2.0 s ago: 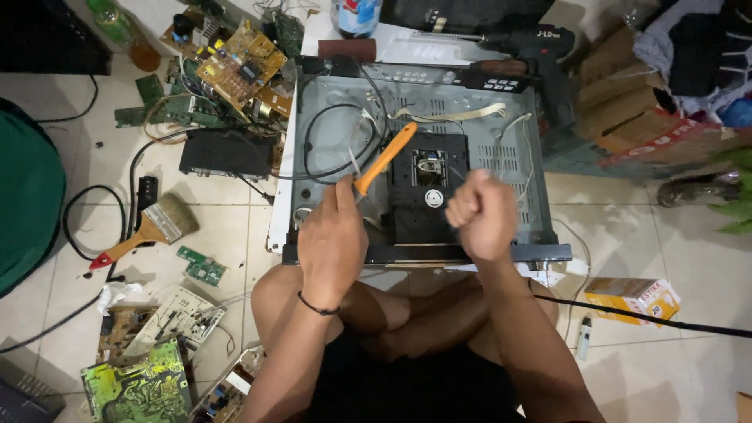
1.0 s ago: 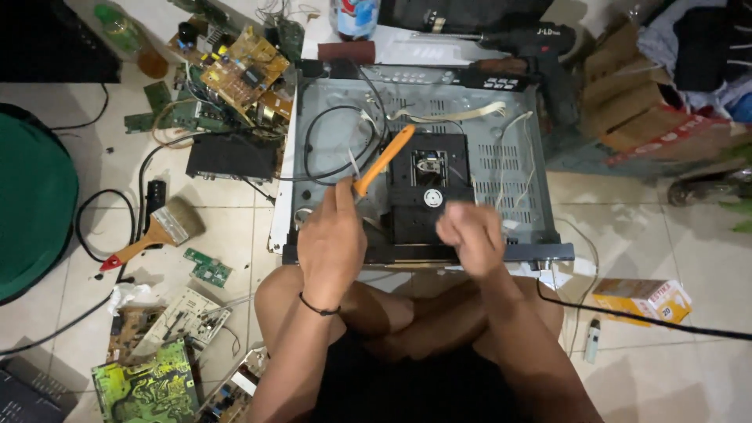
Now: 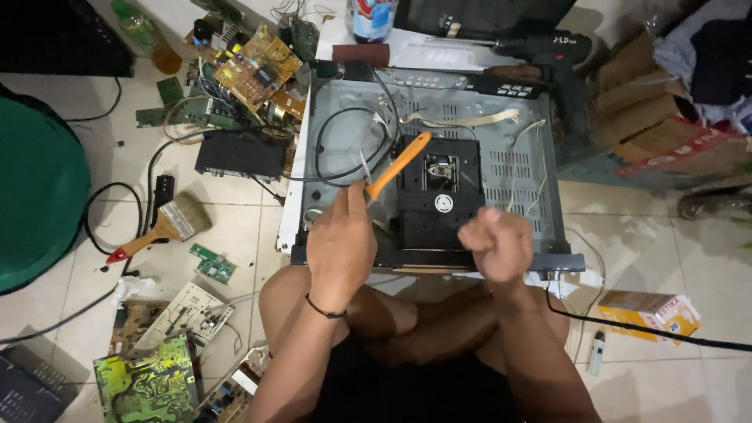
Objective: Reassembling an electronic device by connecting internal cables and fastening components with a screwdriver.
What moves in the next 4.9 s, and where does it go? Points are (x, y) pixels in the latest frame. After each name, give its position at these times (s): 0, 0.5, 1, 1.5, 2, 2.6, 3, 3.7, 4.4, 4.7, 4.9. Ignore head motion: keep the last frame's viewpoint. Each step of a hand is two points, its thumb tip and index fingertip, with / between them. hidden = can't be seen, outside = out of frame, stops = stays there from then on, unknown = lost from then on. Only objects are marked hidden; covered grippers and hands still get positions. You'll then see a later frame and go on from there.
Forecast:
right hand: (491, 209)/(498, 251) (469, 205)/(470, 247) (492, 194)/(485, 235) (489, 201)/(484, 243) (496, 200)/(488, 243) (544, 193)/(531, 239) (514, 189)/(509, 234) (581, 199)/(564, 239) (638, 201)/(611, 196) (659, 202)/(607, 207) (644, 203)/(599, 213)

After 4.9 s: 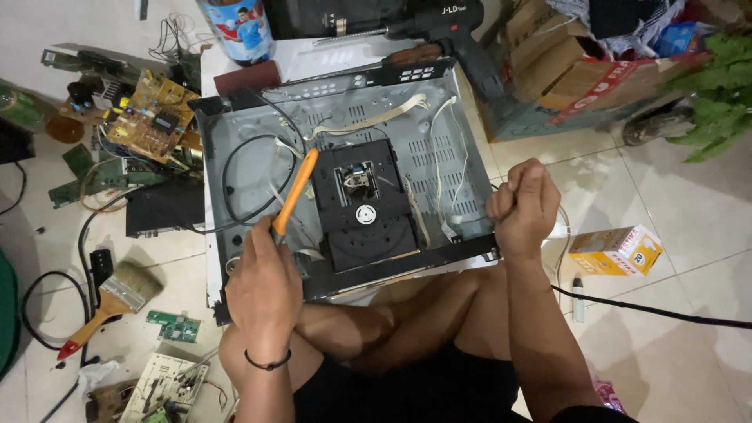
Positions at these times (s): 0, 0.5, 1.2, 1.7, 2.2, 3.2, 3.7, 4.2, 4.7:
small red-handled screwdriver: hidden hidden hidden hidden (477, 16) (473, 22) (476, 21) (474, 23) (451, 68)
cream flat ribbon cable: (383, 115) (383, 115) (383, 115) (383, 115) (383, 115) (324, 127) (319, 127) (322, 128) (319, 135)
left hand: (281, 250)/(269, 220) (279, 252)/(265, 223) (282, 253)/(267, 222) (291, 245)/(271, 218) (408, 127)/(415, 112) (412, 81)/(407, 86) (410, 96)/(401, 105) (417, 103)/(404, 107) (410, 94)/(401, 102)
right hand: (546, 168)/(513, 186) (538, 166)/(518, 187) (534, 169)/(513, 190) (532, 146)/(519, 156) (470, 37)/(477, 7) (458, 26)/(466, 6) (464, 21)/(472, 7) (465, 23)/(471, 9) (423, 101)/(429, 96)

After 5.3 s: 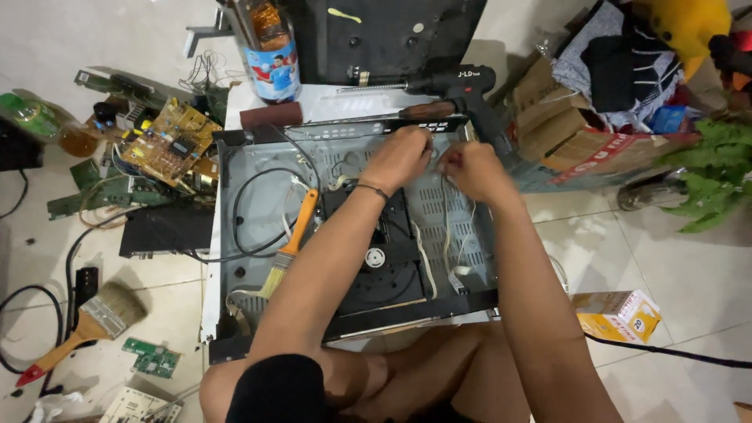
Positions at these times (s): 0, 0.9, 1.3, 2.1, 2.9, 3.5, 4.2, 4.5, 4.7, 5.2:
small red-handled screwdriver: (451, 167) (447, 168) (448, 171) (440, 179) (445, 177) (445, 175) (457, 171) (455, 172) (453, 172) (449, 176)
right hand: (446, 170)/(443, 165) (440, 178)/(441, 173) (444, 180)/(446, 173) (444, 183)/(451, 172) (450, 178)/(453, 179) (445, 181)/(450, 176) stops

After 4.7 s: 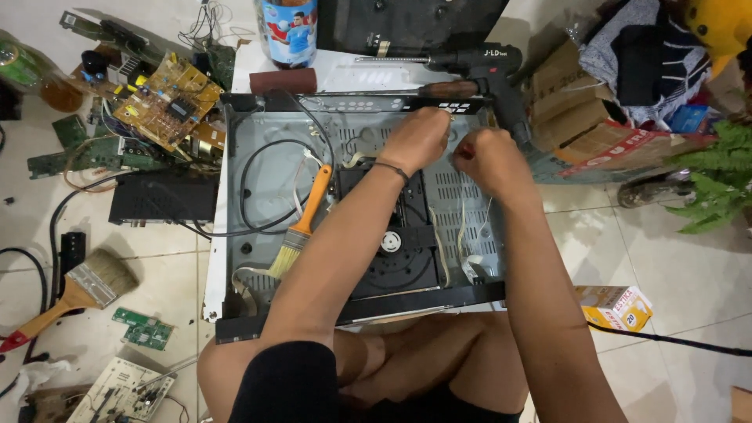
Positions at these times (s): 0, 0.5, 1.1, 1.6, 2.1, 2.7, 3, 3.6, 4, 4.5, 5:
small red-handled screwdriver: (465, 152) (461, 156) (467, 153) (461, 154) (471, 129) (465, 130) (462, 148) (454, 192) stops
cream flat ribbon cable: (358, 159) (357, 158) (357, 157) (354, 159) (357, 163) (353, 157) (350, 164) (427, 123) stops
left hand: (441, 130)/(436, 141) (443, 129)/(437, 139) (442, 127)/(435, 141) (438, 132)/(433, 141) (431, 129)/(428, 130) (429, 126)/(427, 130) (432, 126)/(427, 135) (406, 136)/(407, 131) (408, 134)/(412, 127) (409, 137)/(410, 127) (406, 138)/(407, 131)
right hand: (458, 162)/(462, 150) (462, 160)/(464, 151) (465, 159)/(463, 156) (459, 160)/(463, 154) (466, 134)/(464, 126) (446, 147)/(457, 138) (428, 190)/(448, 181) (445, 205)/(441, 195) stops

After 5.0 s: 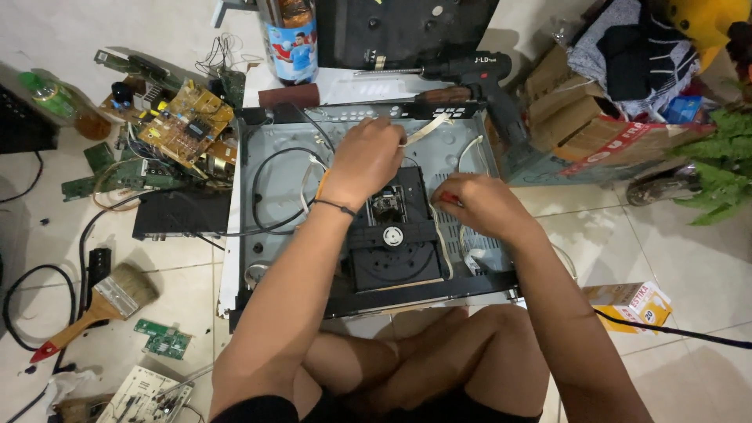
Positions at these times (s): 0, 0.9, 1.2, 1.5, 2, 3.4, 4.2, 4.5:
small red-handled screwdriver: (451, 200) (507, 225) (529, 215) (510, 228) (505, 229) (477, 123) stops
left hand: (399, 146)/(400, 139) (398, 153)/(394, 144) (400, 161)/(391, 156) (411, 169)/(394, 168) (414, 171)/(395, 170) (409, 168)/(391, 166) stops
right hand: (442, 208)/(440, 201) (501, 232)/(496, 226) (511, 218)/(508, 210) (500, 234)/(495, 228) (496, 238)/(493, 227) (475, 127)/(473, 121) (470, 121)/(478, 114) (471, 122)/(479, 115)

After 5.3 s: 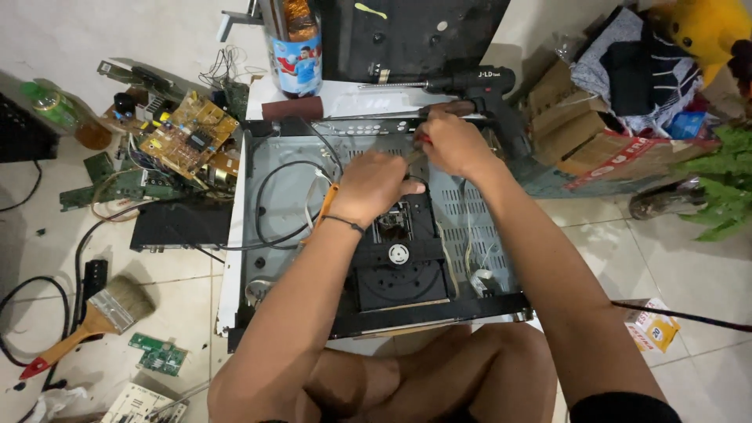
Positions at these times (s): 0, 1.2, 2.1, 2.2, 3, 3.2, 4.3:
cream flat ribbon cable: (414, 157) (385, 155) stops
left hand: (421, 180)/(387, 194) (334, 118)/(334, 116) (349, 132)/(349, 133) (349, 134)/(349, 133) (351, 135)/(352, 132) (352, 138)/(353, 133) (356, 136)/(360, 136)
right hand: (422, 145)/(424, 141) (417, 141)/(422, 138) (414, 141)/(421, 139) (412, 141)/(417, 137) (411, 130)/(416, 134) (411, 132)/(417, 137) (396, 124)/(397, 115)

